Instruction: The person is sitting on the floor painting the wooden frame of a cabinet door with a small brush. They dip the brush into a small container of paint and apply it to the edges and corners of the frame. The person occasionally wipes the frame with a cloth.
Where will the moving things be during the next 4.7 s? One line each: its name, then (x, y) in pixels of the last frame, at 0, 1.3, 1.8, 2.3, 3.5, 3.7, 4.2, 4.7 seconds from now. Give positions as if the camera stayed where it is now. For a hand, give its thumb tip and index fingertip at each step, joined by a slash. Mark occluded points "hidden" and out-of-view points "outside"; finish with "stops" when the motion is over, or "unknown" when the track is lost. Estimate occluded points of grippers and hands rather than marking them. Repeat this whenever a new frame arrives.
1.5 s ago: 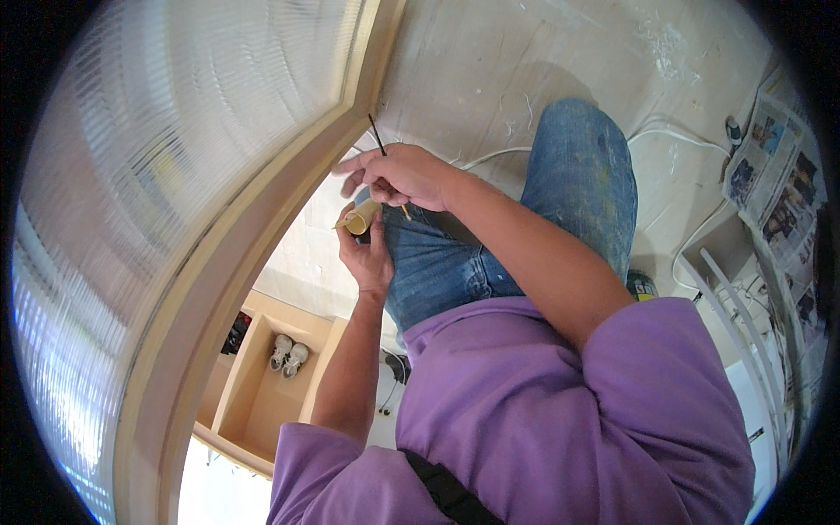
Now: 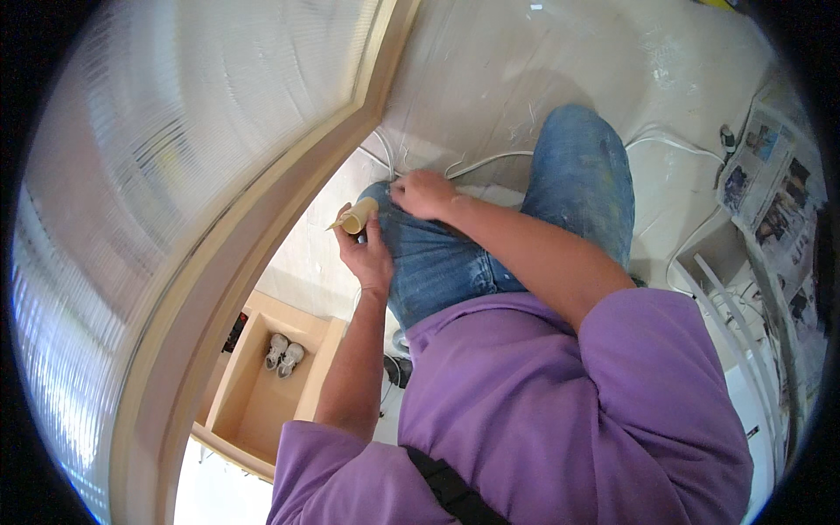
thin black paintbrush: (398, 181) (605, 193) hidden hidden (605, 173) (651, 287) hidden hidden
small paint container: (357, 219) (392, 299) (409, 306) (392, 286) (413, 286) (412, 269) (426, 283) (422, 290)
left hand: (371, 213)/(350, 206) (409, 294)/(387, 285) (429, 302)/(403, 291) (412, 280)/(387, 273) (435, 288)/(414, 269) (430, 274)/(411, 259) (446, 280)/(420, 265) (447, 286)/(419, 271)
right hand: (393, 192)/(400, 191) (604, 207)/(609, 173) (568, 145)/(576, 111) (557, 127)/(564, 95) (592, 177)/(604, 161) (727, 291)/(728, 215) unknown

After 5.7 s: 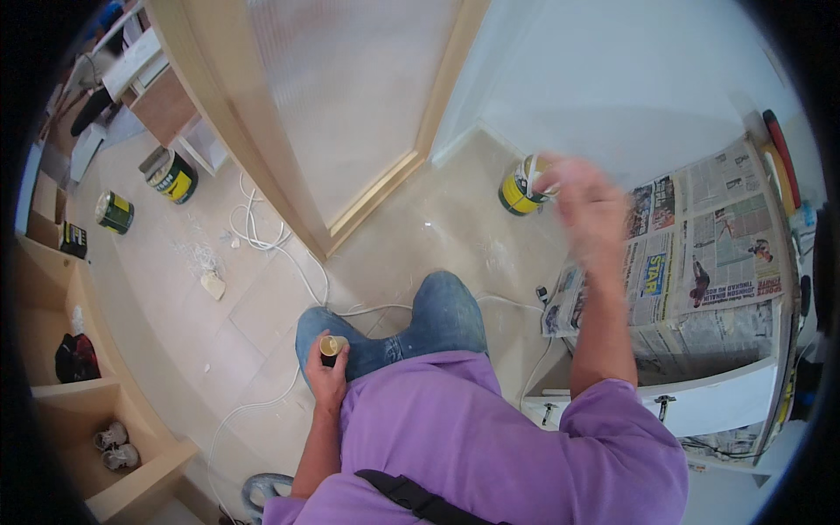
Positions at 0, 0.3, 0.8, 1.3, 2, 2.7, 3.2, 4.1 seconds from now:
thin black paintbrush: (491, 330) (467, 325) (457, 314) (460, 297) (486, 296) (514, 157) hidden hidden
small paint container: (331, 348) (335, 350) (335, 356) (335, 282) (494, 206) hidden hidden outside
left hand: (345, 349)/(328, 334) (350, 351)/(333, 336) (349, 357)/(332, 340) (349, 290)/(341, 268) (534, 242)/(506, 187) unknown
right hand: (560, 187)/(544, 191) (460, 323)/(467, 314) (453, 315)/(463, 307) (453, 288)/(459, 280) (485, 307)/(488, 307) (516, 167)/(514, 177) unknown

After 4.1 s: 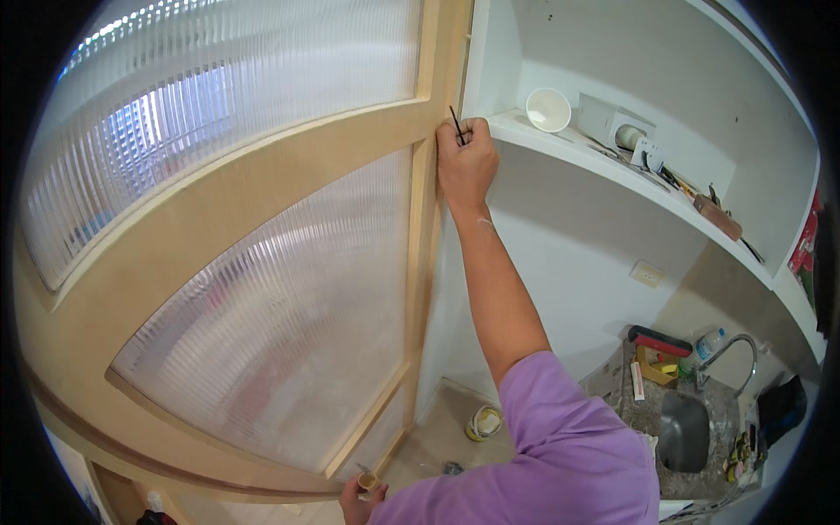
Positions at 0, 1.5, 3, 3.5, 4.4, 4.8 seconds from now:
thin black paintbrush: (461, 136) (460, 139) (609, 441) (645, 479) hidden hidden
small paint container: (367, 483) (370, 480) (550, 432) (642, 416) stops
white cloth: hidden hidden (632, 452) (632, 452) (650, 434) (573, 396)
black tape measure: (644, 465) (644, 465) (644, 465) (638, 469) (665, 478) (665, 478)
left hand: (384, 486)/(367, 476) (389, 486)/(373, 474) (535, 446)/(536, 427) (631, 426)/(631, 411) (656, 420)/(654, 417) (578, 381)/(576, 364)
right hand: (445, 126)/(456, 139) (442, 131)/(456, 149) (601, 435)/(601, 435) (625, 471)/(643, 471) (659, 442)/(663, 435) (580, 382)/(578, 373)

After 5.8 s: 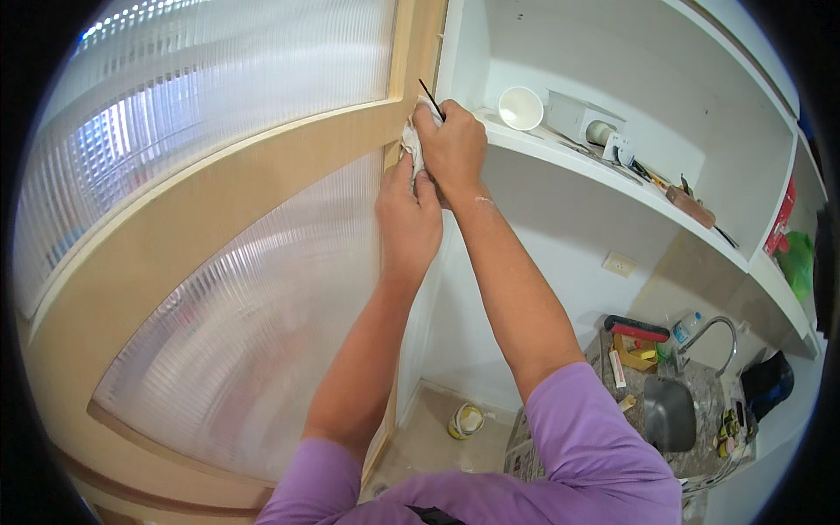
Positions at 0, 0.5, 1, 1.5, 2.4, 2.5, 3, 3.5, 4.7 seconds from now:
thin black paintbrush: (437, 109) (436, 134) (435, 135) (441, 117) (442, 120) (440, 122) (439, 129) (442, 116) (531, 408)
white cloth: (416, 144) (418, 173) (418, 180) (425, 170) (428, 177) (426, 176) (427, 187) (431, 182) (522, 438)
left hand: (422, 180)/(407, 162) (428, 202)/(415, 182) (426, 206)/(413, 187) (426, 197)/(412, 175) (430, 202)/(416, 183) (427, 200)/(413, 180) (429, 209)/(417, 187) (428, 201)/(418, 178) (440, 161)/(405, 113)
right hand: (419, 113)/(432, 130) (417, 129)/(431, 145) (419, 135)/(432, 152) (422, 122)/(436, 142) (425, 127)/(437, 144) (423, 124)/(436, 142) (425, 134)/(438, 146) (426, 123)/(441, 134) (520, 412)/(527, 414)

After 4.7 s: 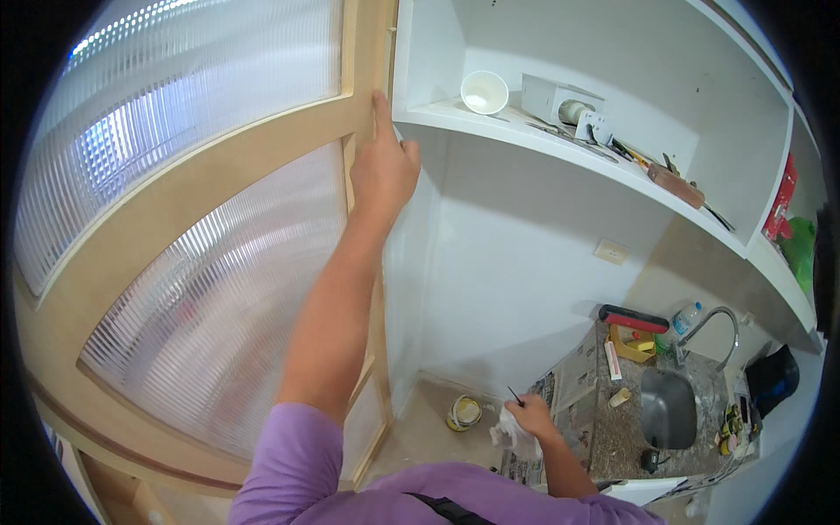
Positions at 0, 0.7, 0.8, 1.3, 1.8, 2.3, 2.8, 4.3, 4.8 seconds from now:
thin black paintbrush: (520, 400) (581, 422) (583, 423) (541, 404) (404, 165) (396, 283) (387, 282) (657, 451) (623, 406)
small paint container: (619, 396) (619, 396) (619, 396) (619, 396) (619, 396) (619, 396) (619, 396) (614, 399) (562, 385)
white cloth: (511, 430) (574, 455) (574, 454) (527, 426) (397, 216) (386, 308) (386, 305) (638, 436) (638, 418)
left hand: (407, 151)/(372, 107) (400, 280)/(368, 249) (402, 255)/(368, 221) (414, 419)/(400, 403) (366, 483)/(355, 479) (359, 508)/(350, 506) (358, 506)/(349, 505) (607, 409)/(609, 387) (557, 399)/(555, 380)
right hand: (508, 404)/(517, 407) (572, 428)/(579, 431) (575, 426)/(580, 431) (526, 400)/(531, 406) (389, 175)/(406, 169) (383, 277)/(395, 273) (381, 280)/(389, 280) (655, 441)/(647, 441) (636, 399)/(623, 409)

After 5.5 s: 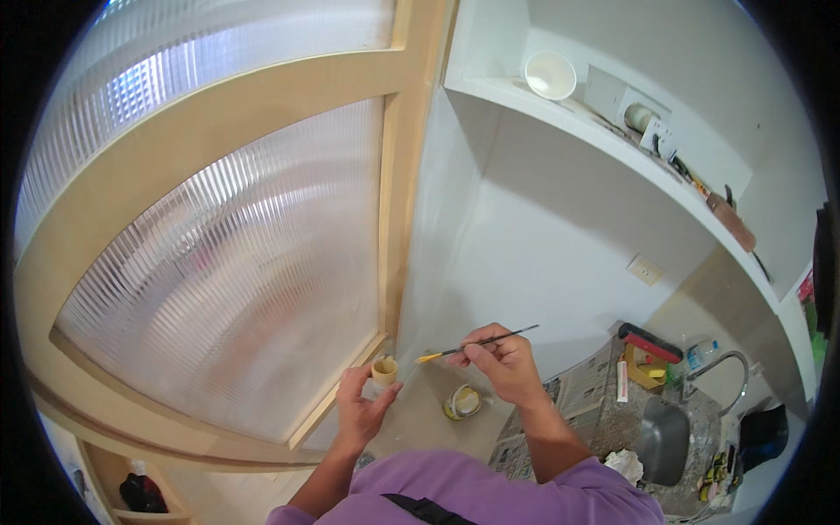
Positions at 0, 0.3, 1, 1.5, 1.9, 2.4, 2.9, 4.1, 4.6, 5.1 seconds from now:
thin black paintbrush: (479, 343) (443, 326) (414, 336) (421, 339) (473, 285) (497, 110) (488, 116) (495, 115) stops
small paint container: (383, 374) (346, 354) (357, 344) (355, 349) (354, 353) (347, 367) (344, 359) hidden (340, 359) (337, 365)
left hand: (397, 387)/(381, 367) (378, 373)/(358, 347) (390, 360)/(373, 332) unknown
right hand: (471, 349)/(465, 341) (432, 331)/(428, 330) (400, 346)/(402, 342) (407, 347)/(403, 337) (448, 278)/(464, 272) (466, 101)/(477, 94) (466, 105)/(470, 98) (467, 106)/(475, 98) stops

